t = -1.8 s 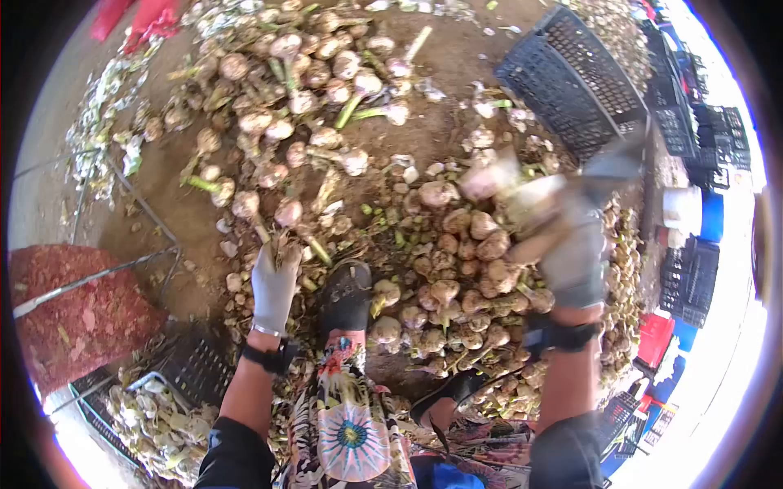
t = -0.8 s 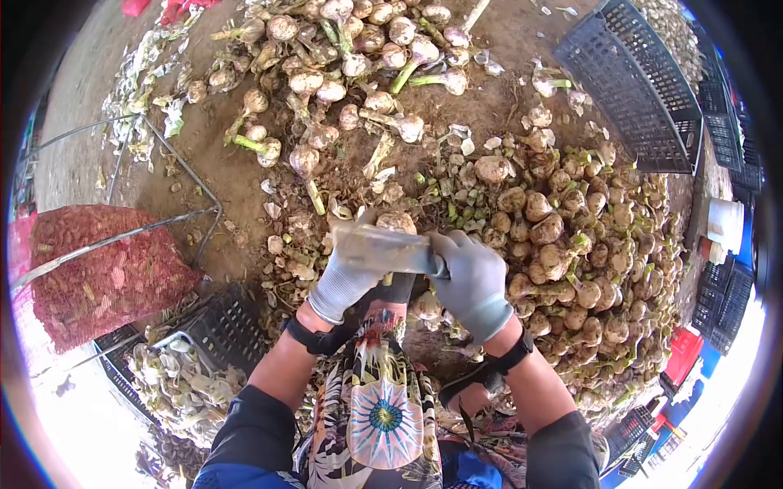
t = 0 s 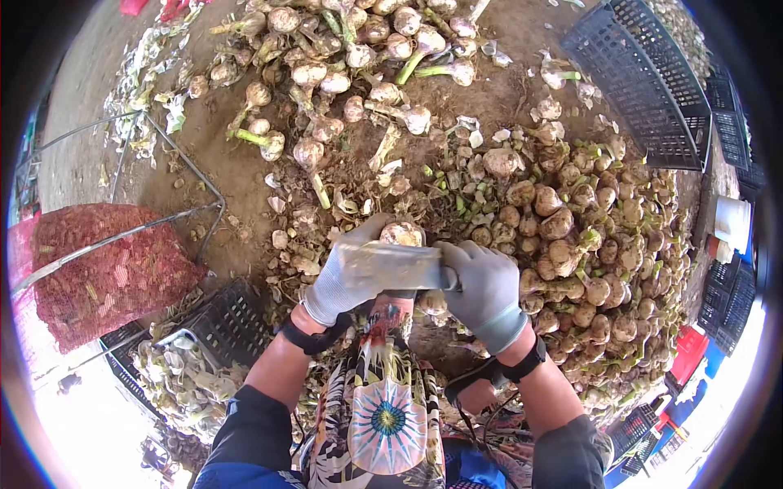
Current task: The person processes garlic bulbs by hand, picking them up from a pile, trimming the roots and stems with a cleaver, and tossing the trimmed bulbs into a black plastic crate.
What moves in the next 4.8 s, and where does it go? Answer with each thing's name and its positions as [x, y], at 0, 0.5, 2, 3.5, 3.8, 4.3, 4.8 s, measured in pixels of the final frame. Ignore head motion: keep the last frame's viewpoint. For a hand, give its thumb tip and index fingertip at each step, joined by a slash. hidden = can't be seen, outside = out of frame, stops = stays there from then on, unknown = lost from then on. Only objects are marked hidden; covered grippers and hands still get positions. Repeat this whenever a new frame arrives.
steel cleaver: [391, 267] [454, 213] [375, 248] [518, 162] [485, 138] [616, 163] [606, 155]
garlic bulb with long yellow-green stem: [401, 237] [345, 224] hidden hidden hidden hidden hidden
pinkish garlic bulb with pale stem: [310, 152] [310, 152] [387, 220] hidden hidden hidden hidden
purple garlic bulb with green stub: [502, 160] [502, 160] [502, 160] [502, 160] [522, 161] [552, 164] [542, 166]
left hand: [398, 269]/[401, 233] [307, 200]/[354, 202] [384, 252]/[377, 214] [504, 247]/[510, 218] [446, 172]/[440, 149] [502, 183]/[519, 169] [341, 262]/[342, 238]
right hand: [449, 271]/[445, 244] [414, 273]/[415, 258] [425, 265]/[423, 243] [470, 217]/[474, 202] [495, 164]/[501, 149] [564, 176]/[568, 161] [554, 176]/[559, 161]

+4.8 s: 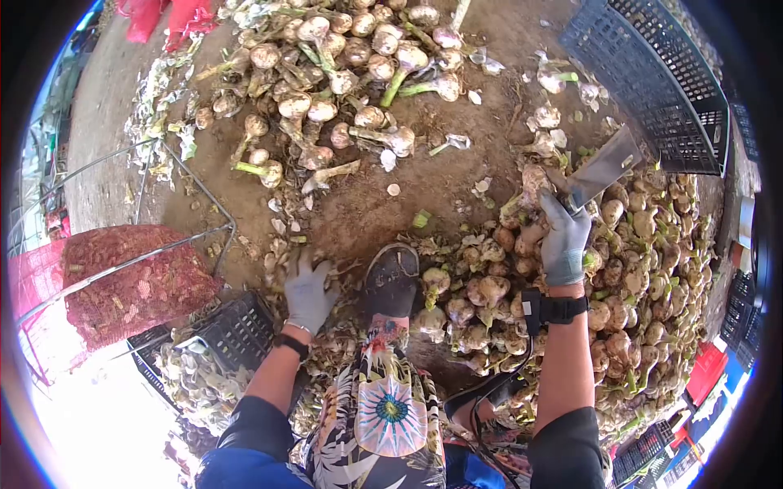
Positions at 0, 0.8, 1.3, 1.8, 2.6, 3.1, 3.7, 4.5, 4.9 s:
steel cleaver: [603, 167] [375, 244] [370, 267] [392, 233] [503, 177] [389, 244] [431, 217] [488, 226] [382, 229]
white garlic bulb with tan stem: [401, 141] [390, 222] [385, 244] [386, 255] hidden hidden hidden hidden hidden
small pinkish garlic bulb: [341, 134] [341, 134] [341, 134] [341, 134] [398, 184] [367, 229] [371, 253] hidden hidden
tan garlic bulb: [371, 119] [371, 119] [371, 119] [371, 119] [371, 119] [371, 119] [371, 119] [379, 121] [382, 203]
purple garlic bulb with green stub: [533, 182] [452, 154] stops
left hand: [336, 281]/[336, 260] [384, 256]/[383, 218] [376, 274]/[381, 230] [383, 288]/[394, 278] [393, 194]/[394, 164] [392, 258]/[392, 223] [383, 286]/[386, 240] [388, 146]/[388, 115] [395, 244]/[405, 221]
right hand: [544, 195]/[551, 177] [427, 263]/[420, 238] [423, 275]/[419, 255] [416, 269]/[420, 247] [457, 225]/[455, 216] [430, 253]/[430, 228] [453, 263]/[454, 246] [459, 266]/[462, 258] [428, 250]/[426, 227]

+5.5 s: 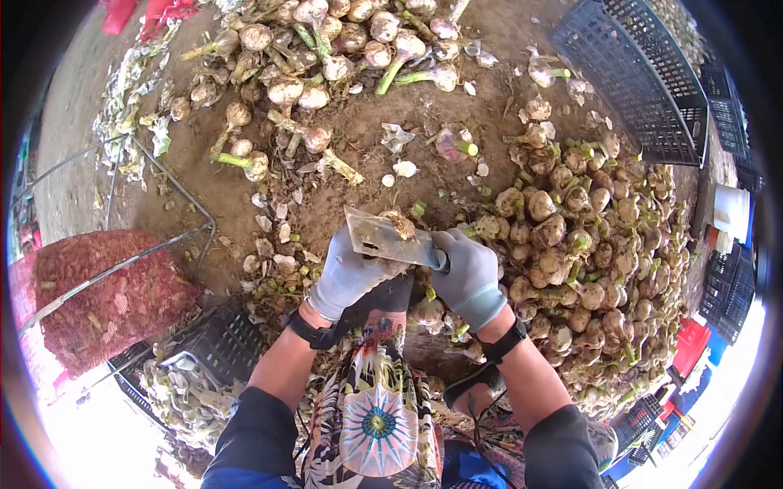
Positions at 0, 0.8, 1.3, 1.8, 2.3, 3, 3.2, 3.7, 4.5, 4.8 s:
steel cleaver: [390, 240] [479, 178] [406, 198] [367, 259] [429, 201] [464, 214] [484, 210] [386, 197] [362, 272] [417, 217]
dirty brownish garlic bulb: [316, 141] [316, 141] [364, 200] [380, 230] [362, 251] hidden hidden hidden hidden hidden
garlic bulb with bright green stem: [256, 165] [256, 165] [256, 165] [256, 165] [256, 165] [256, 165] [250, 168] [356, 226] [360, 245] [373, 272]
left hand: [406, 263]/[396, 230] [434, 227]/[451, 179] [371, 222]/[363, 182] [379, 255]/[376, 215] [387, 284]/[379, 237] [323, 186]/[323, 144] [254, 185]/[241, 156] [364, 252]/[356, 209] [372, 284]/[357, 238] [385, 314]/[381, 255]
right hand: [438, 257]/[433, 242] [422, 280]/[425, 267] [422, 243]/[425, 228] [429, 259]/[420, 239] [449, 246]/[449, 230] [436, 267]/[436, 257] [454, 255]/[454, 245] [387, 250]/[388, 224] [401, 279]/[399, 256] [425, 261]/[432, 248]

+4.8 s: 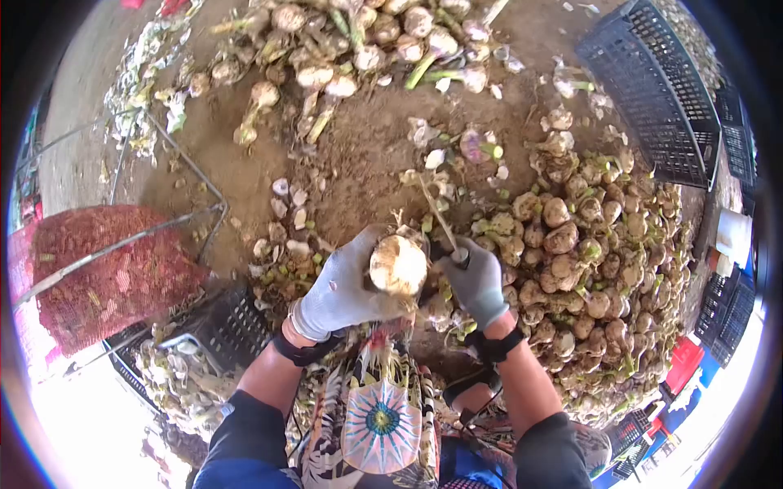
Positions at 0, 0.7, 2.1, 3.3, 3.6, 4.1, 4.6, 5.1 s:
steel cleaver: [437, 213] [476, 213] [448, 192] [482, 226] [483, 186] [412, 215] [386, 254] [383, 263]
tan garlic bulb with dry stem: [264, 93] [264, 93] [398, 251] hidden hidden hidden hidden hidden
small pale garlic bulb: [246, 134] [246, 134] [246, 134] [256, 133] [340, 175] [391, 224] [393, 235] hidden
left hand: [408, 307]/[407, 248] [354, 132]/[339, 88] [409, 291]/[410, 232] [271, 152]/[278, 129] [356, 187]/[348, 167] [413, 251]/[405, 216] [401, 279]/[396, 217] [397, 291]/[386, 252]
right hand: [442, 257]/[449, 245] [445, 266]/[447, 254] [467, 234]/[470, 217] [448, 273]/[450, 266] [432, 239]/[433, 224] [432, 246]/[431, 225] [433, 264]/[429, 248] [419, 271]/[421, 255]

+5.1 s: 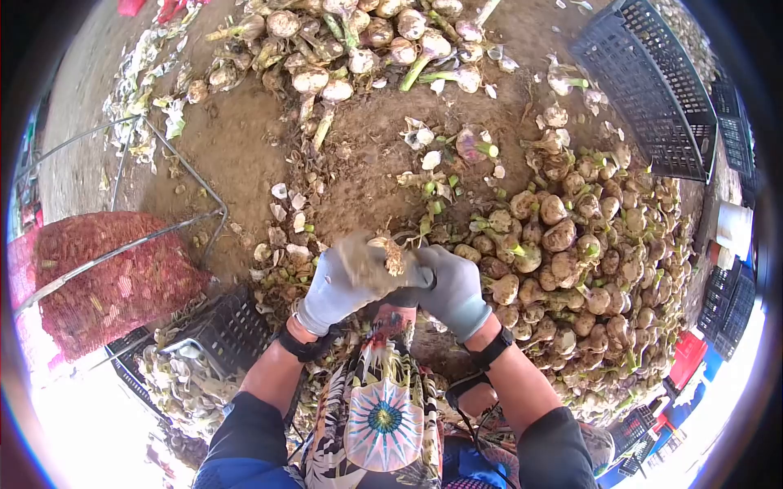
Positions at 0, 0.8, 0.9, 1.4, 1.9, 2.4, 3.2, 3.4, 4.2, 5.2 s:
steel cleaver: [382, 264] [454, 209] [473, 203] [480, 145] [376, 246] [384, 240] [438, 209] [491, 204] [383, 250] [411, 205]
large white garlic bulb: [311, 79] [311, 79] [311, 79] [401, 198] [390, 215] [383, 217] hidden hidden hidden hidden
white garlic bulb with dry stem: [338, 89] [338, 89] [338, 89] [338, 89] [338, 89] [338, 89] [338, 89] [348, 108] [401, 214] [398, 216]
left hand: [395, 291]/[385, 253] [434, 158]/[409, 132] [364, 110]/[323, 99] [407, 222]/[402, 190] [400, 245]/[392, 203] [398, 262]/[380, 208] [472, 287]/[502, 278] [392, 160]/[398, 114] [407, 245]/[401, 201] [389, 272]/[405, 261]
right hand: [418, 272]/[419, 256] [426, 261]/[429, 251] [438, 251]/[440, 244] [422, 202]/[424, 181] [437, 251]/[430, 232] [429, 249]/[428, 235] [428, 266]/[428, 256] [458, 251]/[459, 240] [446, 256]/[438, 228] [443, 253]/[446, 236]

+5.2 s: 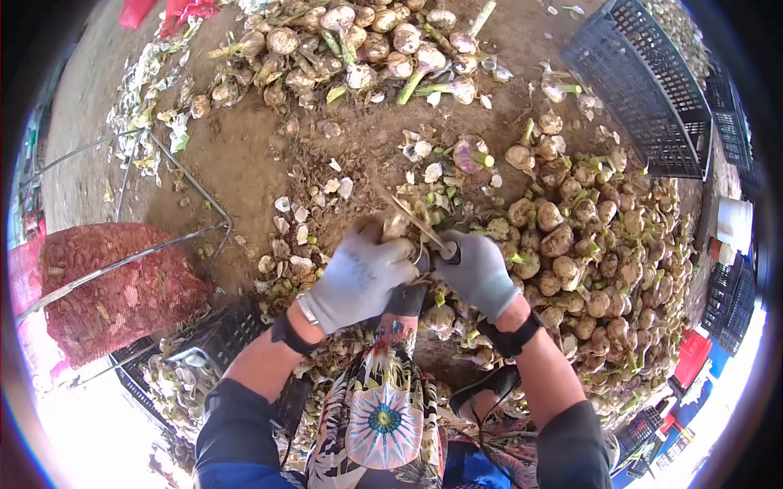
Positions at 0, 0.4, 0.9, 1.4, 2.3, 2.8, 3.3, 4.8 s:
steel cleaver: [410, 216] [501, 165] [577, 169] [575, 171] [541, 193] [398, 253] [381, 278] [539, 222]
purplish garlic bulb with slim green stem: [464, 90] [464, 90] [450, 113] [435, 138] [439, 238] [403, 235] [402, 246] hidden
round pinkish garlic bulb: [400, 65] [400, 65] [379, 93] [356, 126] [319, 169] stops
white garlic bulb with green stalk: [361, 76] [361, 76] [361, 76] [311, 116] [323, 117] stops
garlic bulb with ragged skin: hidden hidden hidden hidden [403, 169] [403, 169] [403, 169] [426, 174]
left hand: [389, 281]/[404, 270] [529, 265]/[545, 197] [513, 78]/[527, 48] [433, 145]/[422, 99] [437, 269]/[417, 198] [395, 281]/[390, 223] [395, 290]/[385, 230] [436, 195]/[423, 159]
right hand: [442, 262]/[444, 245] [468, 238]/[467, 224] [537, 198]/[536, 188] [537, 202]/[536, 191] [467, 237]/[464, 211] [435, 286]/[434, 258] [441, 283]/[434, 263] [493, 255]/[492, 245]

